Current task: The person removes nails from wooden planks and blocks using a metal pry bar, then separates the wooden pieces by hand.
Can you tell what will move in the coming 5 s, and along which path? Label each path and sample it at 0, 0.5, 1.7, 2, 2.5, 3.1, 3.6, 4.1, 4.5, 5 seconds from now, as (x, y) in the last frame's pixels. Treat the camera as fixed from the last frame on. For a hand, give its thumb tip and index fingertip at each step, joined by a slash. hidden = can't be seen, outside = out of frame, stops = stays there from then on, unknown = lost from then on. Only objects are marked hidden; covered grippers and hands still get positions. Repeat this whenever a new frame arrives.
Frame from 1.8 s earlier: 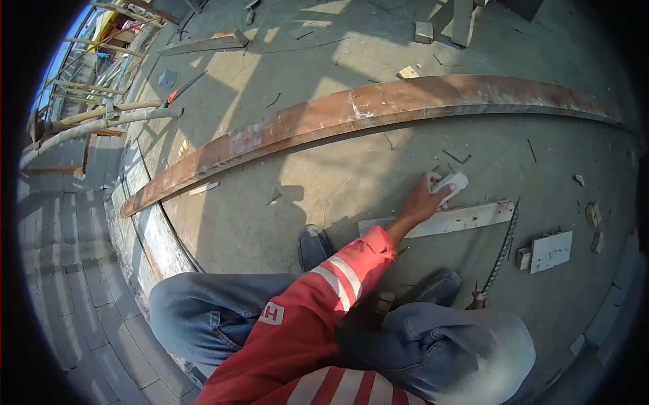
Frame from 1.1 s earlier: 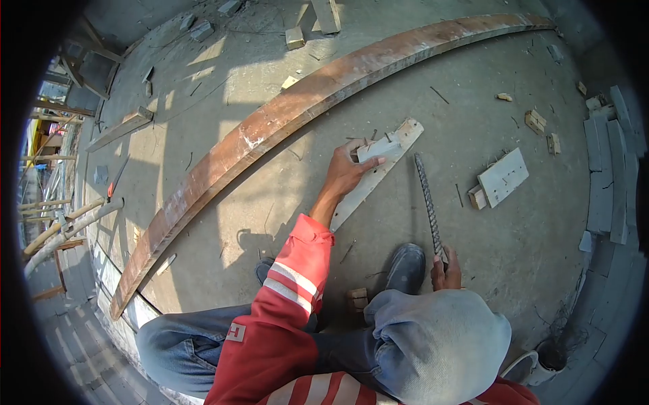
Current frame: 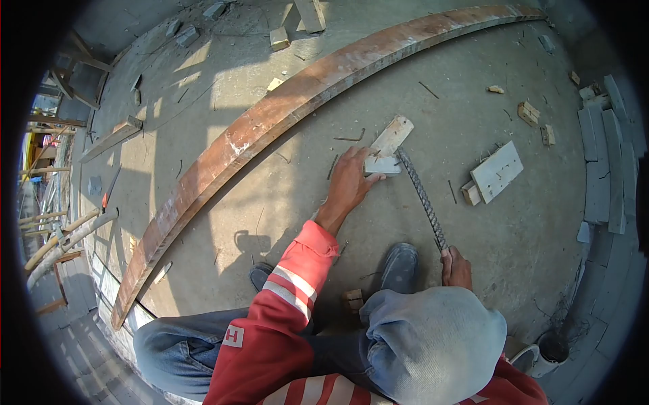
ribbed metal pry bar: (427, 208) (431, 207) (506, 203) (432, 218) (479, 195) (526, 177) (453, 109) (410, 119) (498, 197) (497, 216)
small white wooden block with nails: (382, 165) (384, 164) (388, 168) (384, 170) (384, 170) (374, 180) (370, 183) (371, 187) (404, 221) (407, 220)
left hand: (382, 170)/(373, 145) (383, 169)/(374, 143) (387, 178)/(380, 152) (383, 186)/(376, 159) (377, 178)/(387, 153) (365, 184)/(372, 165) (363, 191)/(367, 163) (370, 175)/(368, 164) (402, 191)/(389, 195) (398, 192)/(389, 200)
right hand: (449, 246)/(450, 255) (451, 244)/(449, 256) (491, 248)/(479, 261) (451, 259)/(453, 267) (473, 235)/(463, 252) (554, 172)/(515, 179) (451, 94)/(434, 128) (449, 65)/(415, 89) (635, 160)/(600, 183) unknown

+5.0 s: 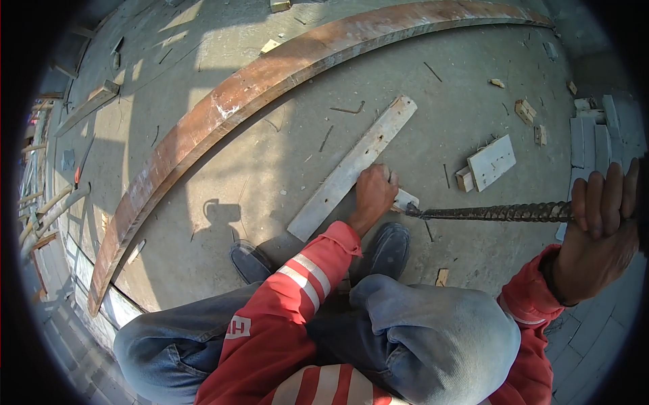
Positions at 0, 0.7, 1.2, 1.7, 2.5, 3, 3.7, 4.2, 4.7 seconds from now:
ribbed metal pry bar: (527, 213) (525, 206) (534, 247) (515, 326) (489, 335) (512, 299) (511, 277) (482, 262) (491, 275)
small white wooden block with nails: (403, 200) (410, 198) (412, 204) hidden hidden (400, 209) (393, 210) stops
left hand: (396, 171)/(385, 178) (408, 171)/(394, 179) (422, 181)/(403, 181) (419, 189)/(414, 189) (420, 190)/(414, 174) (421, 176)/(398, 153) (483, 261)/(477, 272) (450, 266)/(446, 277) (481, 286)/(484, 296)

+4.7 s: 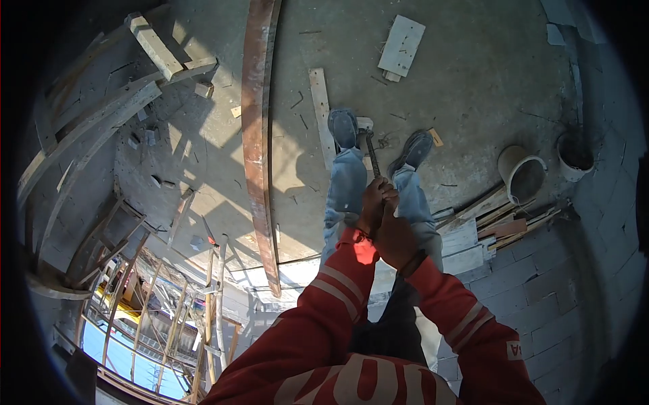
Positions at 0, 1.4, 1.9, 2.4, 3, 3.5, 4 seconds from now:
ribbed metal pry bar: (376, 172) (370, 172) (386, 170) (383, 179) (389, 178) (398, 210) (402, 202)
left hand: (388, 171)/(386, 179) (370, 175)/(373, 184) (388, 171)/(394, 177) (383, 182)/(390, 186) (435, 214)/(429, 203) outside/(534, 395) (385, 190)/(372, 176)
right hand: (379, 227)/(386, 210) (355, 227)/(382, 202) (399, 220)/(405, 195) (390, 232)/(396, 212) (402, 229)/(401, 213) (403, 237)/(407, 220) (402, 240)/(407, 230)

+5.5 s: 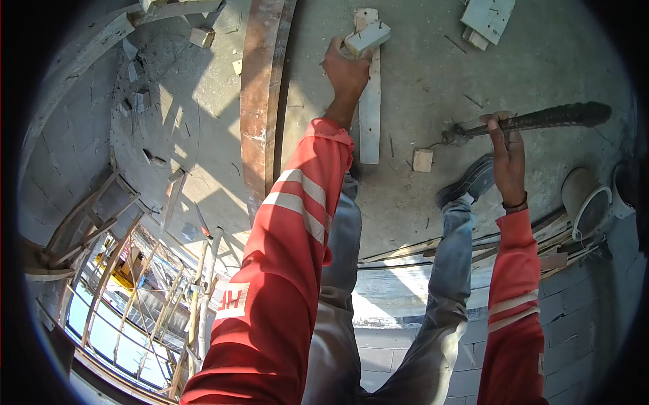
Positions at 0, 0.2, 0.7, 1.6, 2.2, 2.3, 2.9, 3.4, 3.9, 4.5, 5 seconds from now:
ribbed metal pry bar: (522, 122) (496, 71) (425, 77) (446, 42) (470, 172) (474, 187) (468, 194) (455, 160) stops
small white wooden block with nails: (366, 38) (355, 13) (353, 13) (356, 38) (401, 8) outside outside outside hidden hidden hidden
wide white board with nailed-on blocks: (487, 17) (487, 17) (487, 17) (487, 17) (487, 17) (487, 17) (495, 29) (424, 114) (413, 150) (427, 144) (414, 130)
narrow white board strip: hidden hidden hidden hidden hidden hidden hidden hidden hidden (390, 108) (396, 89)
left hand: (371, 50)/(353, 35) (360, 24)/(339, 11) (358, 22)/(335, 10) (355, 46)/(332, 38) (410, 42)/(381, 21) (440, 46)/(414, 24) (487, 45)/(471, 41) (406, 134)/(403, 129) (402, 162)/(394, 158) (396, 138)/(374, 129) (413, 140)/(414, 149)
right hand: (492, 121)/(490, 118) (476, 77)/(474, 88) (426, 88)/(432, 67) (442, 48)/(449, 20) (462, 168)/(459, 169) (468, 185)/(462, 187) (454, 203)/(457, 200) (444, 168)/(443, 167) (405, 164)/(413, 160) (412, 174)/(427, 162) (410, 174)/(424, 162)

